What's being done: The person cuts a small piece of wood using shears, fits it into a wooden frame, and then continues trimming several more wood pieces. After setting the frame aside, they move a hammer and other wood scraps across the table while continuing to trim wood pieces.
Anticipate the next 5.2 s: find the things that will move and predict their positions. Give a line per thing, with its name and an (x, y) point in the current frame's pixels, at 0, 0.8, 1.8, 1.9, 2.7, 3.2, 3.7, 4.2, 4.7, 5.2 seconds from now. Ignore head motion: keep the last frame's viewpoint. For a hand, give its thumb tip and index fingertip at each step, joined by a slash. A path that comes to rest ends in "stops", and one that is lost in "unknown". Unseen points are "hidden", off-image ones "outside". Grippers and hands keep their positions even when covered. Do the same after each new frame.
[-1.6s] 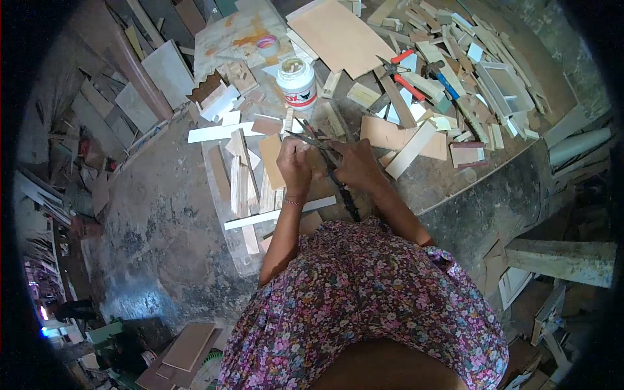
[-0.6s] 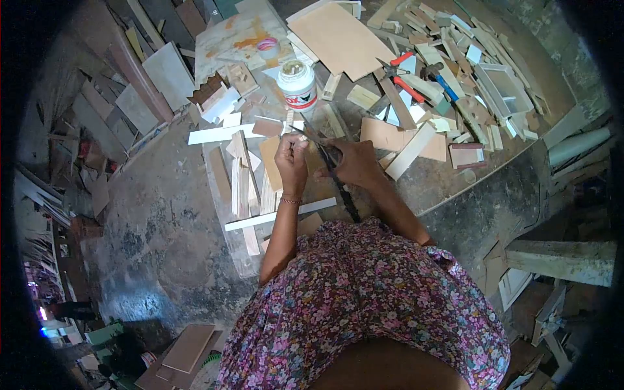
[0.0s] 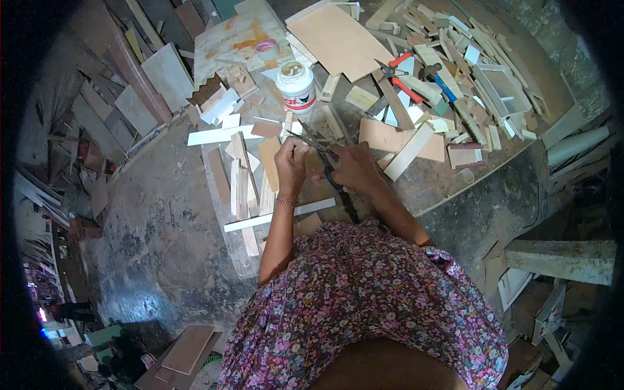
black metal shears: (320, 146) (320, 149) (321, 150) (320, 150) (316, 143) (319, 133) (348, 126) (381, 121) (379, 135) (387, 132)
short flat wood strip: (303, 147) (302, 150) (304, 154) (305, 155) (292, 156) (285, 161) (323, 160) (353, 133) (357, 137) (364, 133)
left hand: (305, 146)/(302, 149) (304, 146)/(307, 147) (306, 147)/(307, 148) (306, 148)/(307, 148) (280, 144)/(290, 136) (261, 143)/(272, 129) (309, 139)/(318, 128) (352, 135)/(347, 123) (360, 136)/(356, 131) (366, 135)/(364, 126)
right hand: (322, 176)/(333, 154) (318, 183)/(332, 152) (320, 181)/(331, 151) (321, 179)/(331, 152) (310, 157)/(310, 141) (312, 150)/(306, 134) (338, 145)/(331, 120) (373, 145)/(379, 107) (387, 171)/(386, 120) (398, 170)/(395, 115)

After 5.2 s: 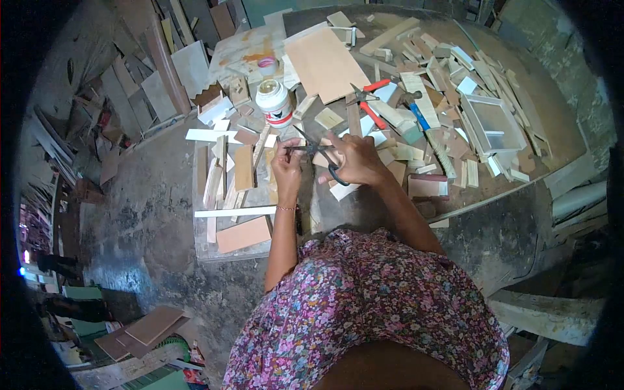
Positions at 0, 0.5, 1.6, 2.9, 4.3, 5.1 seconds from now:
left hand: (300, 151)/(299, 142) (300, 146)/(299, 139) (307, 143)/(307, 137) (310, 145)/(312, 146) (305, 145)/(303, 142) (307, 148)/(307, 144)
right hand: (321, 186)/(334, 135) (317, 182)/(329, 136) (323, 174)/(330, 132) (323, 175)/(334, 134) (317, 174)/(329, 134) (323, 174)/(330, 138)

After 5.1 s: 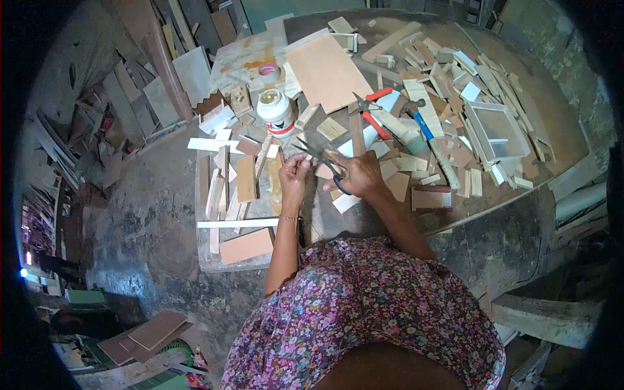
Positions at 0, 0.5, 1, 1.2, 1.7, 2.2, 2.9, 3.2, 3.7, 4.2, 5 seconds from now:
black metal shears: (323, 160) (323, 159) (323, 160) (324, 158) (323, 157) (320, 160) (322, 164) (320, 165) (322, 166) (317, 165) (309, 163)
short flat wood strip: (308, 159) (309, 159) (308, 159) (310, 158) (310, 167) (303, 166) (300, 168) (299, 169) (300, 172) (297, 172) (292, 169)
left hand: (309, 162)/(309, 157) (310, 161)/(310, 157) (307, 159)/(311, 156) (305, 156)/(312, 155) (303, 155)/(312, 161) (300, 160)/(308, 168) (300, 163)/(307, 171) (302, 165)/(309, 170) (303, 168)/(307, 167) (298, 169)/(303, 166) (293, 165)/(297, 166)

